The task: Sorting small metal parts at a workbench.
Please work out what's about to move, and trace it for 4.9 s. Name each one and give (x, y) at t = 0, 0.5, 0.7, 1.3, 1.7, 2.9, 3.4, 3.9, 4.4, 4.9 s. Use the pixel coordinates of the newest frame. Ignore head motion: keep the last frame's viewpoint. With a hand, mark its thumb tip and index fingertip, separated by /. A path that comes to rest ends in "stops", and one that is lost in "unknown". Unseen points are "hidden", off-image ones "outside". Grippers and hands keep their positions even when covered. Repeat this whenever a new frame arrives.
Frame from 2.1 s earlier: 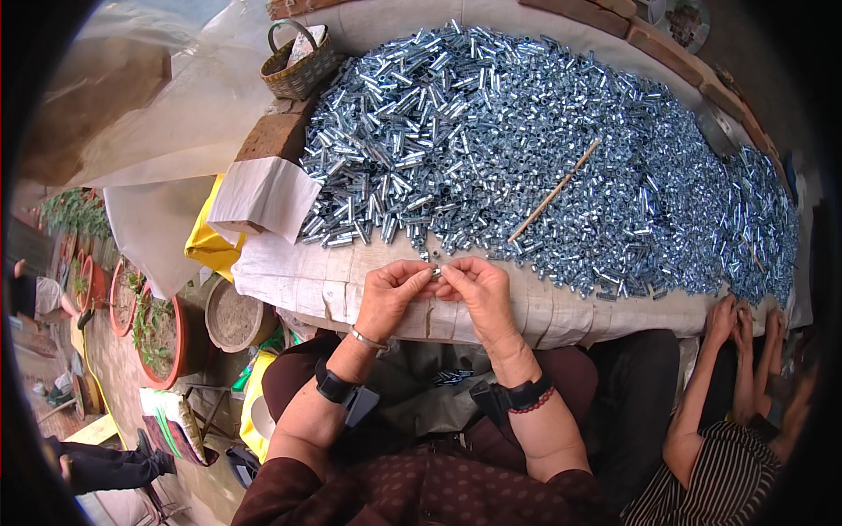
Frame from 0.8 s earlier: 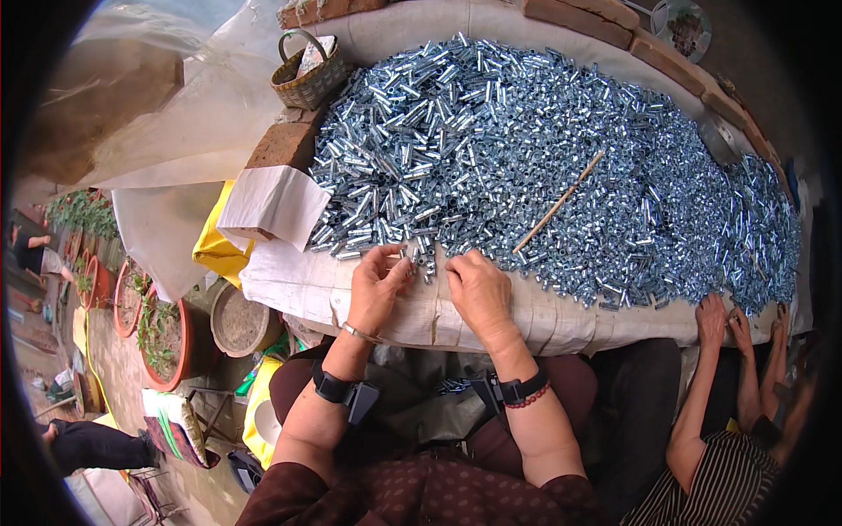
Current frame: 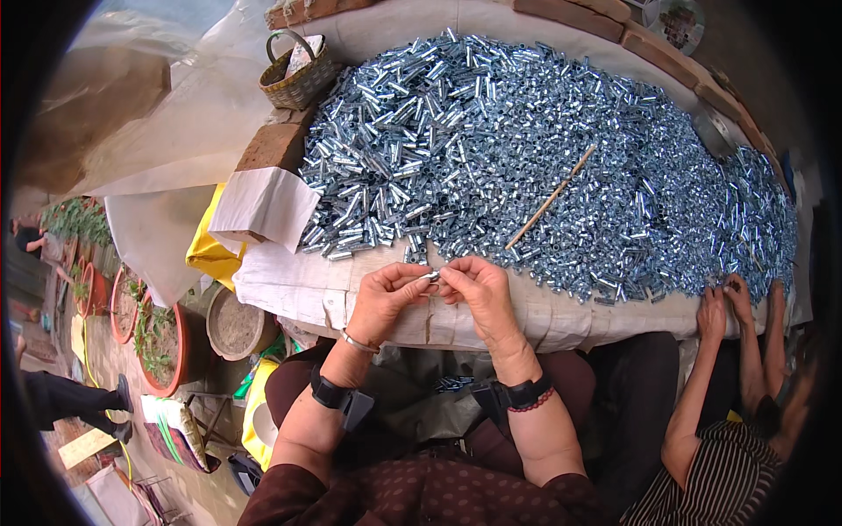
left hand: (421, 280)/(426, 270) (426, 285)/(428, 272) (426, 287)/(428, 273) (434, 293)/(434, 277) (432, 291)/(429, 277) (414, 281)/(413, 273) (422, 287)/(426, 277) (420, 286)/(423, 275) (421, 291)/(426, 281) (358, 265)/(355, 259)

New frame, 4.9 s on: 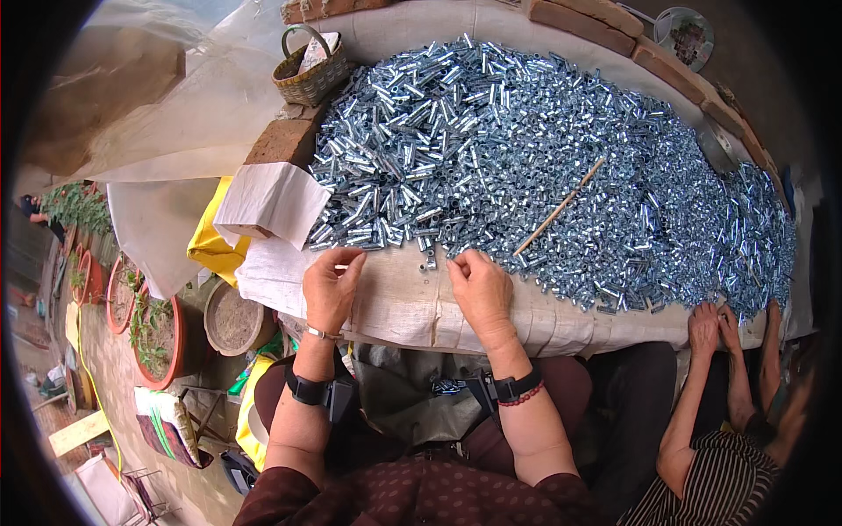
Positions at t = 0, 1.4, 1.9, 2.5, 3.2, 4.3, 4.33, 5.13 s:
thin wooden stick: (559, 208) (559, 208) (559, 208) (559, 208) (571, 200) (652, 229) (650, 224) (649, 220)
silver metal sleeve: hidden (431, 276) (441, 279) (444, 291) hidden hidden hidden hidden
left hand: (366, 265)/(363, 259) (415, 273)/(420, 269) (430, 283)/(438, 275) (436, 295)/(443, 289) (451, 255)/(453, 257) (479, 175)/(479, 174) (480, 173)/(480, 172) (457, 256)/(457, 235)
right hand: (452, 263)/(460, 267) (447, 275)/(445, 276) (456, 278)/(452, 278) (464, 286)/(459, 284) (522, 244)/(519, 260) (659, 243)/(648, 259) (658, 236)/(647, 252) (490, 264)/(497, 245)

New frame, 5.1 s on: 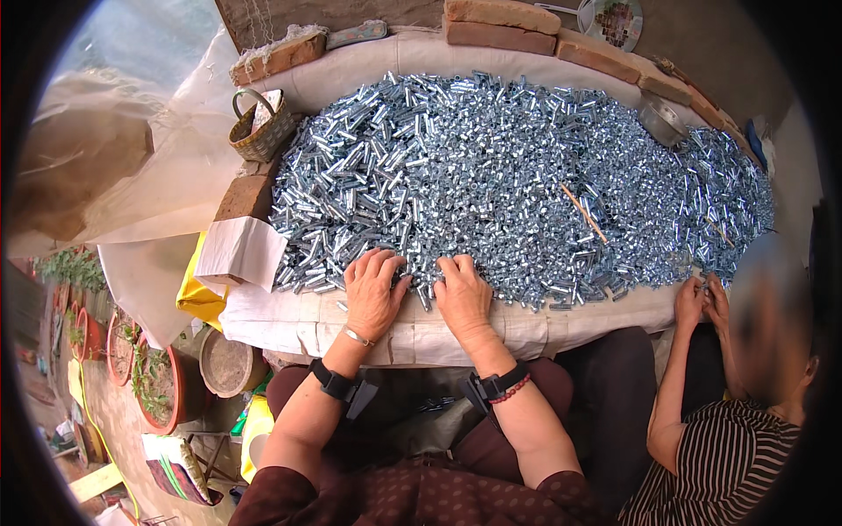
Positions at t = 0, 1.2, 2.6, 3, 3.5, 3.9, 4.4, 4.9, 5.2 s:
silver metal sleeve: hidden hidden hidden hidden hidden hidden (405, 280) (413, 284) (420, 289)
left hand: (406, 280)/(402, 261) (394, 277)/(390, 270) (415, 298)/(424, 291) (417, 300)/(425, 291) (413, 298)/(419, 286) (422, 298)/(419, 288) (409, 284)/(405, 271) (415, 290)/(413, 278) (419, 294)/(422, 284)
right hand: (439, 282)/(442, 264) (449, 305)/(455, 302) (439, 287)/(436, 289) (437, 290)/(434, 292) (453, 290)/(453, 285) (455, 296)/(458, 294) (459, 299)/(466, 296) (463, 303)/(472, 302) (445, 306)/(451, 308)

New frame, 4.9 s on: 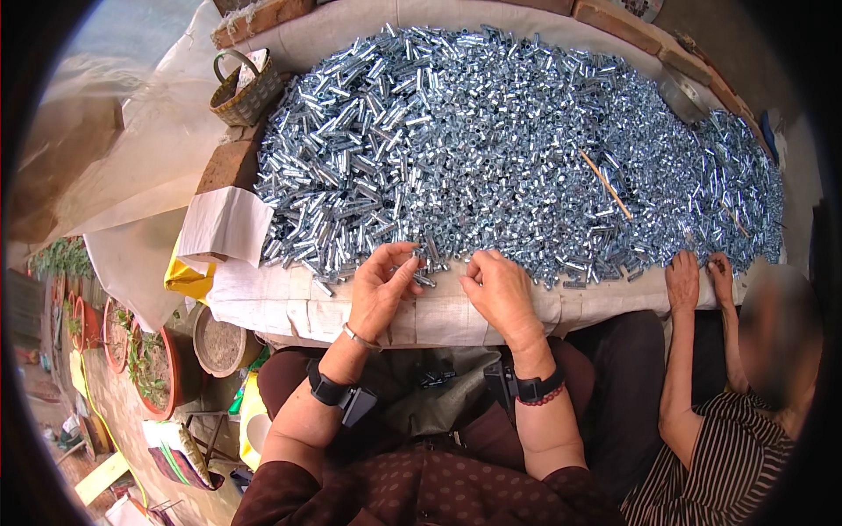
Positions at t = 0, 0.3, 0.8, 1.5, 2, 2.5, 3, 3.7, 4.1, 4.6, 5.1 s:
silver metal sleeve: (413, 256) (421, 262) (414, 261) (431, 280) (433, 277) hidden hidden hidden hidden hidden hidden
left hand: (416, 263)/(413, 249) (420, 268)/(423, 255) (410, 259)/(415, 245) (429, 284)/(432, 272) (430, 284)/(435, 271) (430, 310)/(433, 300) (422, 287)/(422, 277) (435, 280)/(441, 271) stops
right hand: (468, 277)/(478, 276) (448, 281)/(455, 283) (451, 275)/(456, 274) (454, 268)/(450, 272) (450, 271)/(445, 273) (488, 272)/(489, 271) (477, 283)/(482, 281) (457, 270)/(454, 271) (463, 270)/(462, 270) (455, 275)/(456, 275) (455, 274)/(452, 271)

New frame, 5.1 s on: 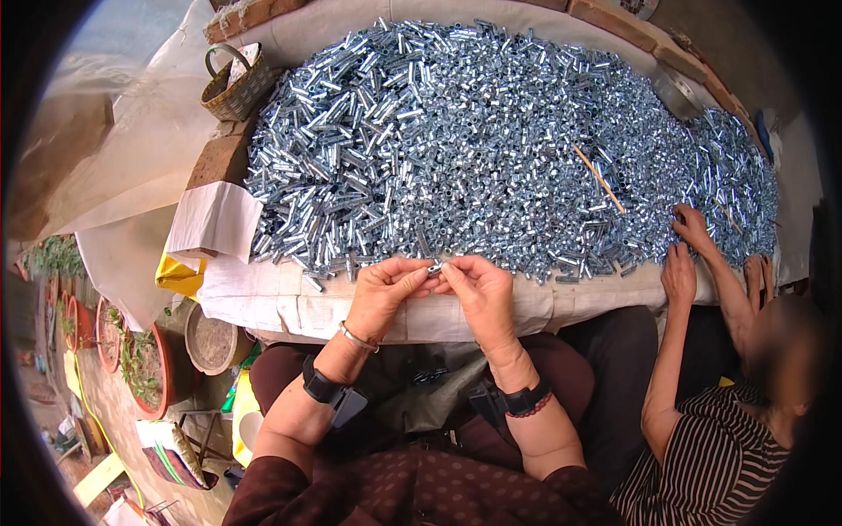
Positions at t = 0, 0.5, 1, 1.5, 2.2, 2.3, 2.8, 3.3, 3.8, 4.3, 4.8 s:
silver metal sleeve: hidden hidden hidden hidden (430, 263) (432, 263) (430, 264) (429, 342) hidden hidden hidden
left hand: (420, 273)/(428, 263) (420, 274)/(428, 264) (426, 285)/(426, 283) (424, 245)/(413, 239) (418, 264)/(423, 256) (420, 266)/(425, 257) (417, 268)/(423, 261) (422, 297)/(425, 293) (401, 230)/(390, 225) (401, 229)/(391, 221) (402, 245)/(395, 232)
right hand: (447, 268)/(444, 266) (444, 269)/(438, 269) (460, 260)/(463, 258) (443, 271)/(447, 269) (448, 261)/(445, 261) (451, 260)/(447, 262) (447, 264)/(441, 264) (456, 258)/(454, 256) (439, 269)/(444, 267) stops

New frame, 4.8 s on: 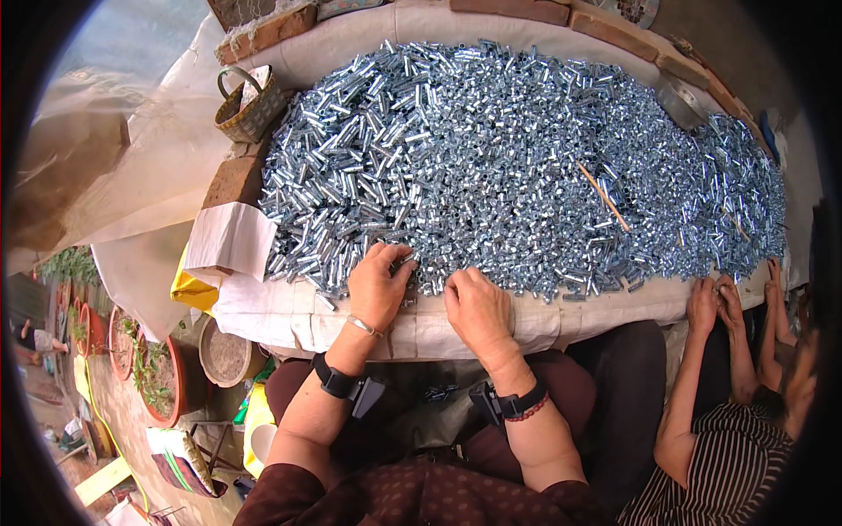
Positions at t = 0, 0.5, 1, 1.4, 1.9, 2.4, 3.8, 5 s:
left hand: (413, 265)/(405, 253) (431, 287)/(432, 277) (413, 275)/(420, 265) (424, 287)/(429, 279) (422, 288)/(427, 280) (424, 290)/(429, 282) (413, 275)/(416, 262) (416, 292)/(424, 283)
right hand: (451, 288)/(457, 288) (447, 277)/(444, 279) (444, 281)/(444, 283) (452, 277)/(449, 279) (448, 282)/(446, 280) (445, 288)/(443, 287) stops

